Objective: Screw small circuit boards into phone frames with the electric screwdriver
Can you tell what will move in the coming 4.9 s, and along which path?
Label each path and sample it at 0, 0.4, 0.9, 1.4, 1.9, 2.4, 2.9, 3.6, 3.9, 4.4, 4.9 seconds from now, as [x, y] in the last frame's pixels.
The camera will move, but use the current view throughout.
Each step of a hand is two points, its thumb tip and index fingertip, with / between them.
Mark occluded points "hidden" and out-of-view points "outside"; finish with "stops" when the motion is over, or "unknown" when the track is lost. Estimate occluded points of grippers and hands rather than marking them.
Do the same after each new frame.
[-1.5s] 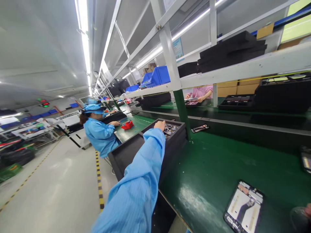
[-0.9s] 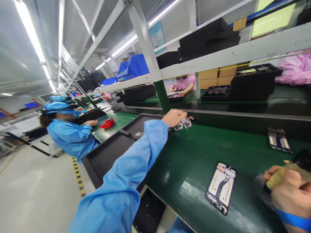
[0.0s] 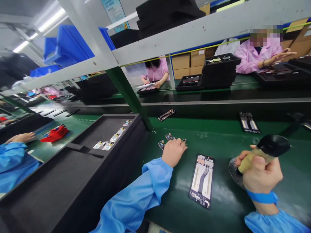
electric screwdriver: [262, 154] [263, 153] [263, 152] [263, 153] [264, 152] [261, 152] [262, 152] [253, 158] [277, 161] [269, 155] [241, 156]
black phone frame: [202, 181] [202, 181] [202, 181] [202, 181] [202, 181] [213, 195] [215, 201] [214, 201] [214, 201] [218, 199] [217, 200]
small circuit board: [184, 142] [184, 152] [203, 159] [208, 164] [207, 164] [217, 176] [223, 181] [224, 182] [224, 182] [221, 178] [221, 178]
left hand: [186, 146]/[184, 146] [177, 150]/[187, 150] [196, 158]/[198, 153] [204, 167]/[205, 163] [203, 166]/[206, 162] [213, 177]/[216, 174] [216, 182]/[219, 178] [217, 182]/[220, 179] [215, 181]/[219, 178] [212, 174]/[215, 172] [205, 167]/[211, 164]
right hand: [254, 153]/[253, 148] [254, 153]/[253, 148] [256, 154]/[252, 148] [257, 154]/[253, 147] [257, 154]/[253, 147] [255, 154]/[251, 148] [262, 155]/[254, 147] [242, 164]/[236, 154] [268, 162]/[254, 151] [264, 157]/[252, 149] [239, 162]/[230, 149]

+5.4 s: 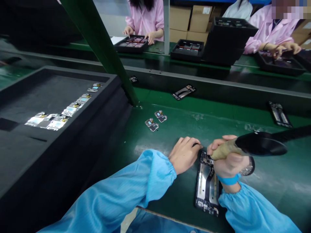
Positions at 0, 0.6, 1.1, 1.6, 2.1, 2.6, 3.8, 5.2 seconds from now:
electric screwdriver: [243, 146] [288, 144] [300, 151] [252, 155] [243, 156] [296, 149] [265, 144] [276, 144]
black phone frame: [208, 183] [221, 184] [215, 185] [206, 184] [204, 185] [223, 164] outside outside
black phone frame: [184, 92] [184, 92] [184, 92] [184, 92] [184, 92] [184, 92] [209, 95] [196, 161]
small circuit board: [207, 159] [207, 159] [207, 159] [207, 159] [207, 159] [206, 143] hidden hidden
left hand: [196, 151]/[202, 148] [194, 149]/[201, 148] [195, 150]/[201, 148] [197, 151]/[202, 149] [197, 151]/[202, 150] [209, 192]/[207, 177] [201, 104]/[201, 102] [199, 152]/[205, 141]
right hand: [238, 155]/[226, 140] [288, 147]/[267, 138] [304, 158]/[274, 142] [250, 167]/[230, 146] [237, 167]/[224, 148] [300, 151]/[273, 141] [267, 144]/[255, 138] [275, 147]/[259, 138]

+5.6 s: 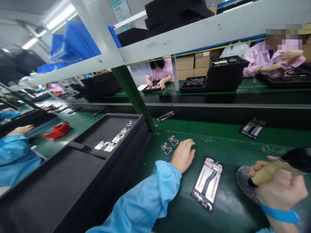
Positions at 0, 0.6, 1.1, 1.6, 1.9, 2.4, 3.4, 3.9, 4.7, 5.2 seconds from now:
electric screwdriver: [279, 168] [286, 166] [289, 165] [287, 165] [288, 165] [288, 164] [297, 168] [274, 170] [287, 167] [275, 178]
black phone frame: [207, 183] [207, 183] [207, 183] [207, 183] [207, 183] [208, 186] [226, 218] [227, 219] [226, 218] [226, 217]
small circuit board: [173, 140] [188, 142] [186, 146] [195, 149] [216, 164] [219, 170] [228, 189] [230, 190] [230, 190] [227, 189]
left hand: [193, 151]/[195, 145] [188, 144]/[188, 142] [177, 147]/[187, 142] [192, 150]/[195, 147] [212, 166]/[215, 161] [213, 170]/[216, 167] [225, 195]/[226, 190] [226, 196]/[227, 190] [226, 195]/[227, 190] [217, 175]/[227, 177]
right hand: [281, 166]/[271, 161] [284, 167]/[272, 160] [284, 168]/[271, 160] [285, 167]/[271, 159] [287, 167]/[272, 160] [287, 167]/[272, 160] [303, 175]/[280, 162] [270, 177]/[255, 162] [287, 174]/[267, 163] [282, 188]/[257, 166]

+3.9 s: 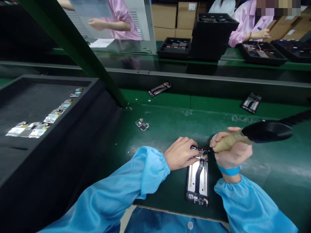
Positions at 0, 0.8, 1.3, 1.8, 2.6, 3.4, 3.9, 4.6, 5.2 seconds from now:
electric screwdriver: [245, 136] [255, 133] [247, 143] [228, 139] [261, 133] [233, 142] [224, 142] [237, 137] [263, 130]
black phone frame: [198, 177] [198, 177] [195, 177] [192, 178] [200, 175] [188, 174] [185, 173] [186, 178] [215, 116]
small circuit board: [202, 155] [201, 154] [199, 154] [199, 154] [199, 153] [197, 150] [197, 150] [197, 150] [204, 110]
left hand: [198, 160]/[199, 155] [198, 159]/[199, 155] [193, 145]/[200, 145] [190, 147]/[198, 147] [196, 158]/[201, 146] [188, 144]/[198, 140] [188, 145]/[199, 141] [191, 147]/[199, 145] [186, 131]/[195, 127]
right hand: [243, 143]/[229, 131] [256, 138]/[238, 130] [253, 152]/[232, 134] [227, 146]/[213, 133] [265, 138]/[243, 130] [234, 150]/[217, 134] [220, 152]/[209, 135] [239, 145]/[221, 132] [263, 133]/[247, 128]

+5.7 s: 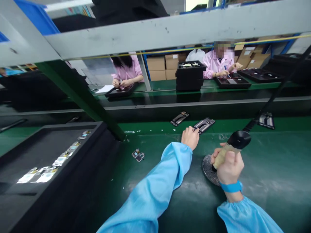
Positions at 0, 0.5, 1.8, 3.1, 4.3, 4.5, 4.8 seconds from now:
black phone frame: [204, 126] [223, 124] stops
black phone frame: [180, 118] [182, 118] [182, 165] stops
small circuit board: [138, 155] [138, 155] [141, 157] [184, 148] stops
left hand: [197, 135]/[199, 130] [181, 124]/[179, 116] [140, 152]/[141, 145] [181, 150]/[182, 145] [184, 153]/[184, 149] stops

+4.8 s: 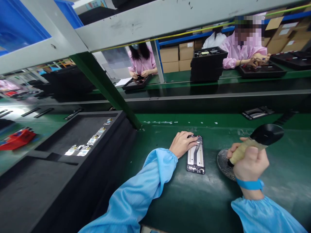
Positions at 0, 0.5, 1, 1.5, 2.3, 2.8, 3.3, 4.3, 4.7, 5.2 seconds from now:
electric screwdriver: [256, 142] [256, 144] [255, 143] [244, 147] [252, 142] [243, 144] [256, 147] [224, 151] [222, 150] [230, 151]
black phone frame: [195, 155] [204, 188] [209, 194] [209, 194] [209, 193] [209, 194] [208, 195] stops
small circuit board: [198, 140] [207, 165] [210, 170] stops
left hand: [196, 144]/[197, 139] [203, 167]/[206, 163] [208, 175]/[209, 169] [209, 176]/[210, 170] [207, 177]/[208, 169] [200, 174]/[199, 172] [202, 174]/[200, 172] [193, 162]/[201, 162] [193, 162]/[201, 162] [206, 169]/[204, 164]
right hand: [255, 145]/[243, 140] [253, 146]/[244, 141] [255, 147]/[244, 141] [240, 153]/[228, 143] [251, 148]/[238, 141] [242, 147]/[233, 142] [254, 152]/[238, 142] [221, 158]/[212, 146] [220, 158]/[211, 146] [233, 161]/[216, 144]

